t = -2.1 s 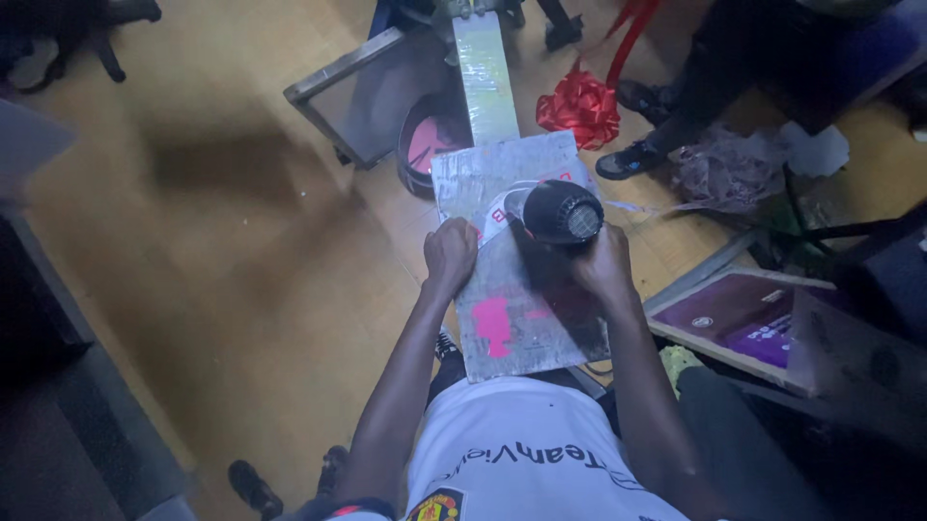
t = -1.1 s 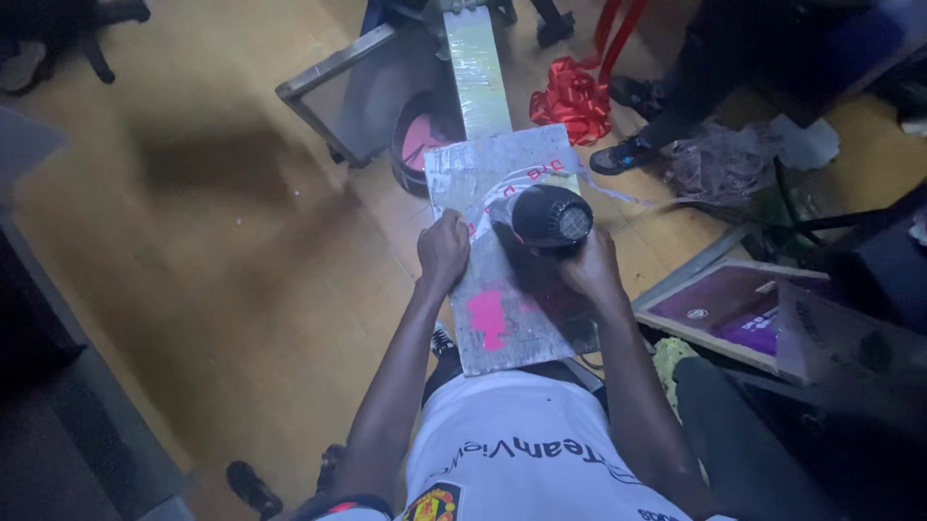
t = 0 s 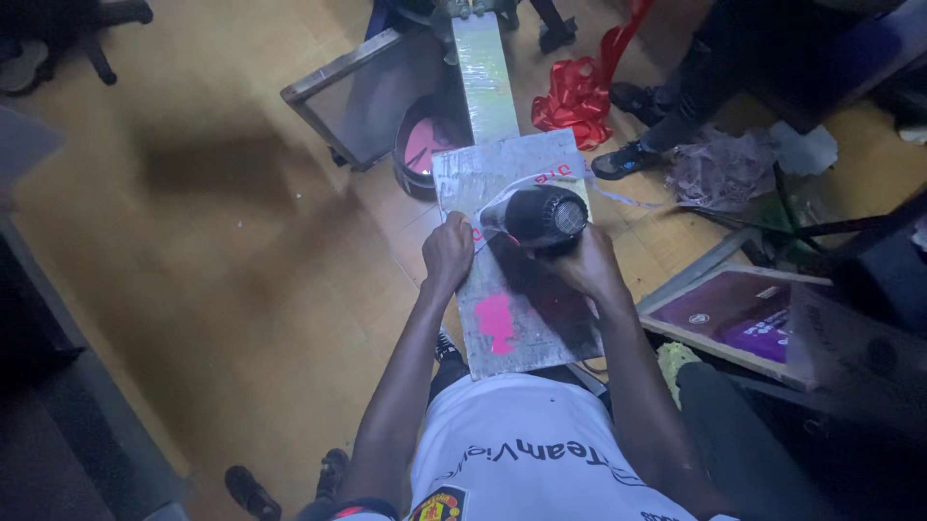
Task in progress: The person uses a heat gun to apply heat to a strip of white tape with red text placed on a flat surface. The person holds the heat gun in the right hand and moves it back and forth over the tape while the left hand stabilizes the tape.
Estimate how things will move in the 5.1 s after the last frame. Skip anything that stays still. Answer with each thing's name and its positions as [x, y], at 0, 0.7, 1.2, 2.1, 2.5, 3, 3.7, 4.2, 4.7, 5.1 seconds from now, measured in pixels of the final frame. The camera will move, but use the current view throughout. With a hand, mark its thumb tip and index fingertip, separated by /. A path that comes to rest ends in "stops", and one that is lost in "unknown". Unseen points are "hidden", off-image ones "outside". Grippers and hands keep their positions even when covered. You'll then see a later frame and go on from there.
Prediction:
black heat gun: [540, 217] [580, 196] [549, 193] [571, 206] [566, 210] [575, 210] [576, 246] [560, 263] [590, 266] [574, 278]
white tape with red text: [508, 190] [510, 203] [490, 220] [507, 175] [502, 218] [525, 264] [506, 250] [504, 248] [518, 249] [520, 247]
left hand: [464, 221]/[464, 227] [462, 232]/[460, 235] [454, 239]/[450, 244] [457, 238]/[453, 240] [463, 289]/[465, 295] [501, 270]/[499, 274] [455, 239]/[452, 246] [463, 246]/[455, 248] [482, 252]/[472, 250] [482, 248]/[480, 252]
right hand: [527, 253]/[547, 227] [565, 226]/[591, 211] [548, 231]/[565, 214] [570, 241]/[579, 224] [553, 241]/[578, 227] [558, 236]/[580, 222] [559, 268]/[584, 259] [552, 292]/[573, 278] [576, 297]/[604, 282] [570, 310]/[590, 296]

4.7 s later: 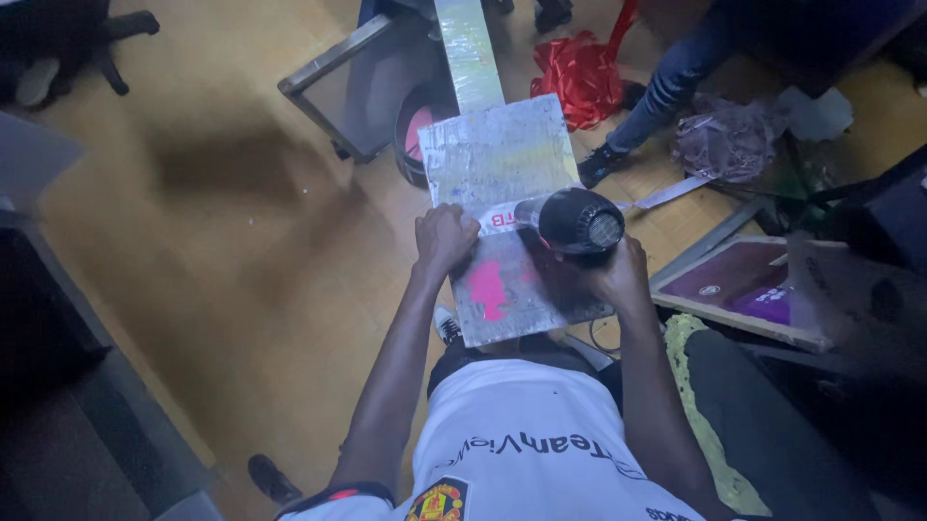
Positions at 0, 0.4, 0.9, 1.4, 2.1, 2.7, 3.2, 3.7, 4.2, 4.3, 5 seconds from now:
black heat gun: [575, 224] [559, 237] [561, 228] [539, 228] [585, 232] [569, 223] [587, 208] [543, 214] [590, 211] [597, 207] [589, 218]
white tape with red text: [507, 217] [508, 214] [499, 223] [495, 216] [513, 216] [503, 219] [515, 216] [496, 221] [519, 214] [525, 212] [527, 214]
left hand: [471, 221]/[463, 221] [470, 216]/[469, 222] [468, 218]/[469, 223] [467, 212]/[467, 215] [466, 215]/[464, 218] [464, 212]/[465, 220] [467, 216]/[467, 219] [466, 211]/[467, 220] [449, 215]/[448, 218] [440, 216]/[437, 221] [467, 229]/[465, 236]
right hand: [561, 255]/[590, 240] [557, 269]/[577, 254] [564, 262]/[576, 248] [540, 259]/[557, 250] [579, 267]/[601, 257] [557, 258]/[580, 244] [572, 245]/[594, 228] [555, 247]/[566, 237] [584, 244]/[603, 238] [590, 239]/[608, 239] [591, 253]/[610, 249]

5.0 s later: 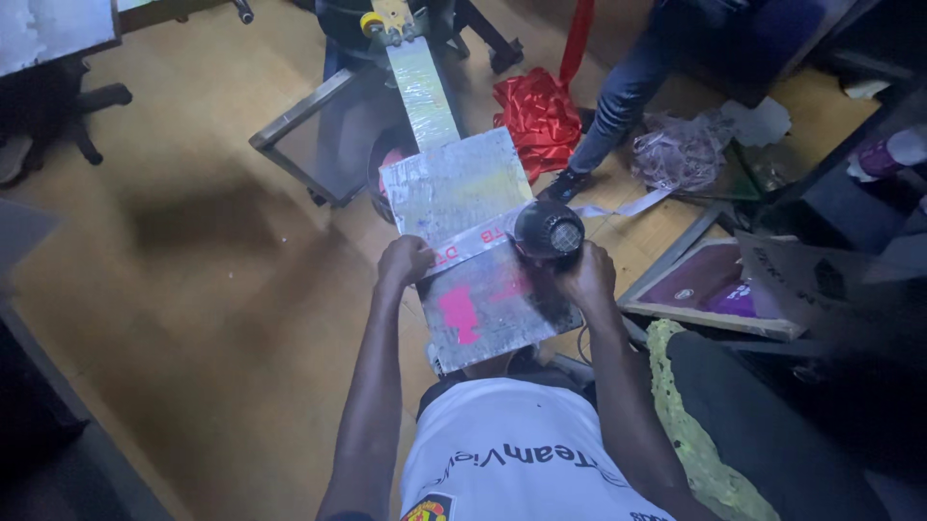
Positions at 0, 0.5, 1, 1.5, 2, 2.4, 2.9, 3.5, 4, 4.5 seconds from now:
black heat gun: [546, 232] [521, 245] [532, 231] [513, 233] [509, 228] [493, 238] [536, 226] [527, 228] [504, 236] [517, 239]
white tape with red text: [491, 234] [470, 238] [478, 233] [469, 238] [459, 241] [453, 238] [473, 236] [470, 236] [458, 238] [480, 219]
left hand: [435, 254]/[434, 262] [440, 250]/[433, 248] [423, 248]/[427, 253] [429, 245]/[428, 248] [435, 243]/[434, 247] [429, 237]/[431, 248] [433, 239]/[434, 246] [432, 240]/[433, 247] [433, 244]/[433, 248] [481, 260]/[468, 210]
right hand: [552, 264]/[570, 259] [524, 274]/[542, 265] [528, 260]/[549, 255] [522, 261]/[539, 254] [507, 262]/[528, 252] [492, 269]/[512, 270] [529, 258]/[539, 263] [522, 262]/[546, 251] [501, 274]/[510, 276] [511, 269]/[534, 255]

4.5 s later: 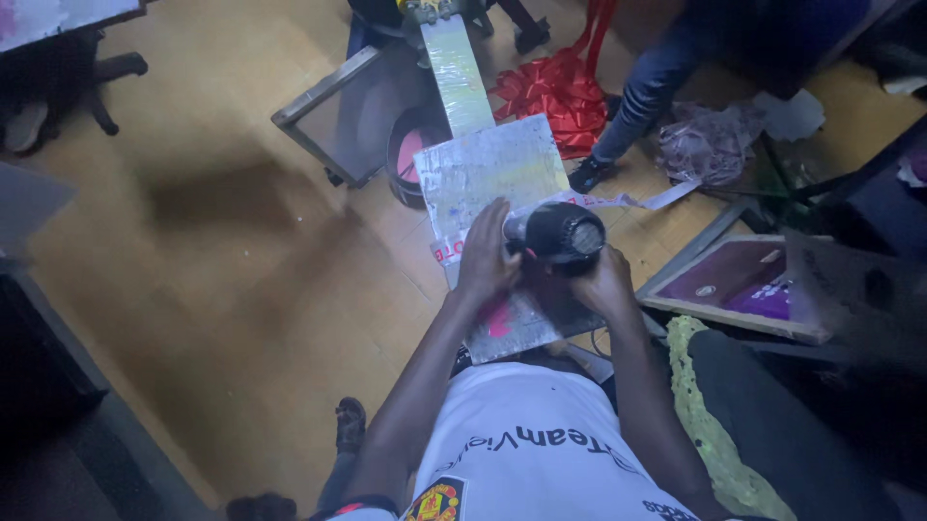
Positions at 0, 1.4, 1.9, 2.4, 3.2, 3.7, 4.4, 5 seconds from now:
black heat gun: [559, 236] [563, 224] [567, 226] [557, 234] [563, 216] [570, 218] [560, 227] [570, 226]
white tape with red text: [520, 213] [463, 243] [498, 229] [501, 230] stops
left hand: [518, 255]/[509, 203] [535, 242]/[543, 195] [465, 241]/[430, 219] [477, 235]/[466, 238] [478, 226]/[475, 232] [431, 239]/[427, 246] [480, 229]/[468, 226] [479, 227]/[469, 230]
right hand: [552, 267]/[575, 253] [554, 260]/[580, 237] [561, 255]/[584, 249] [554, 269]/[575, 257] [563, 248]/[582, 242] [563, 253]/[588, 242] [562, 258]/[585, 253] [572, 254]/[594, 252]

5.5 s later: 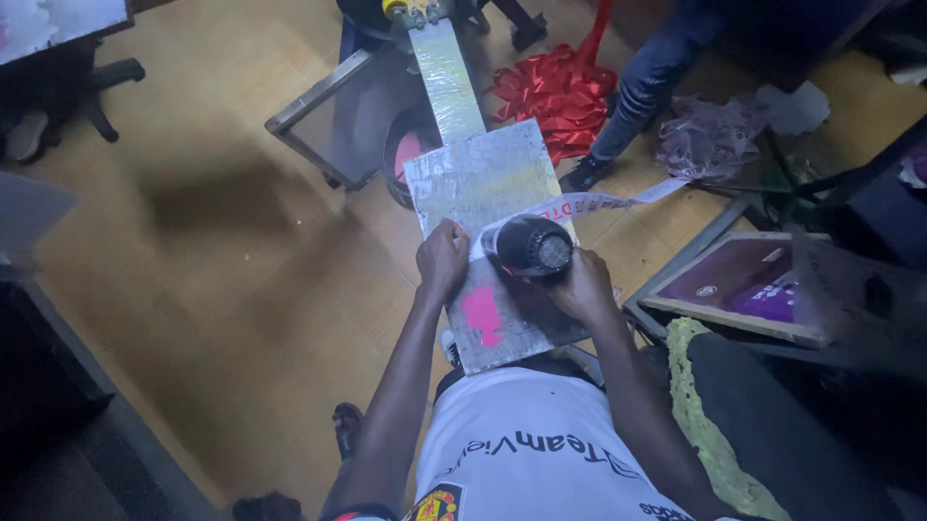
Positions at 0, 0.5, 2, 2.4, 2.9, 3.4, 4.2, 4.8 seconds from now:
black heat gun: [530, 247] [557, 234] [566, 228] [525, 234] [553, 220] [535, 246] [561, 238] [559, 239]
white tape with red text: [492, 229] [496, 237] [503, 233] [479, 245] [501, 235] [500, 228] [500, 231] [506, 222]
left hand: [467, 235]/[460, 242] [466, 234]/[461, 242] [464, 234]/[460, 244] [465, 235]/[463, 244] [461, 235]/[461, 242] [457, 233]/[462, 243] [427, 254]/[425, 255] [467, 232]/[465, 237]
right hand: [533, 275]/[555, 266] [556, 264]/[576, 261] [563, 260]/[588, 255] [531, 268]/[550, 254] [556, 249]/[577, 244] [541, 280]/[561, 271] [555, 268]/[577, 256] [550, 266]/[574, 255]

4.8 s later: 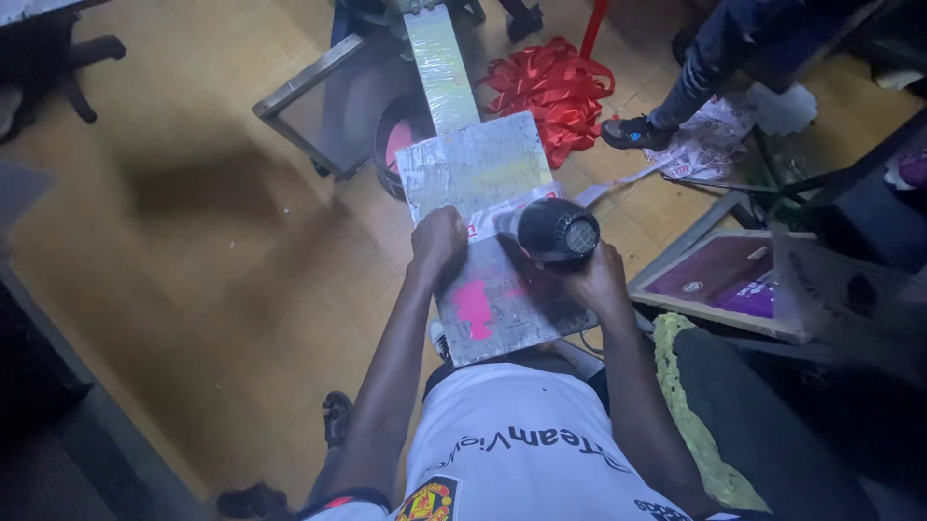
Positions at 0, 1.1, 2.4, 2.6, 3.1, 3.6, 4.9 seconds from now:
black heat gun: [553, 232] [563, 223] [540, 224] [537, 224] [546, 216] [530, 215] [528, 211]
white tape with red text: [500, 214] [498, 187] [489, 209] [498, 189] [507, 184] [487, 157] [474, 169]
left hand: [460, 223]/[458, 228] [443, 227]/[447, 234] [427, 235]/[428, 236] [425, 233]/[425, 234] [481, 259]/[480, 261] [460, 252]/[468, 268] [455, 259]/[449, 252]
right hand: [544, 259]/[567, 248] [552, 255]/[579, 244] [533, 253]/[557, 244] [535, 254]/[556, 248] [540, 252]/[564, 238] [528, 247]/[548, 234] [510, 244]/[541, 215]

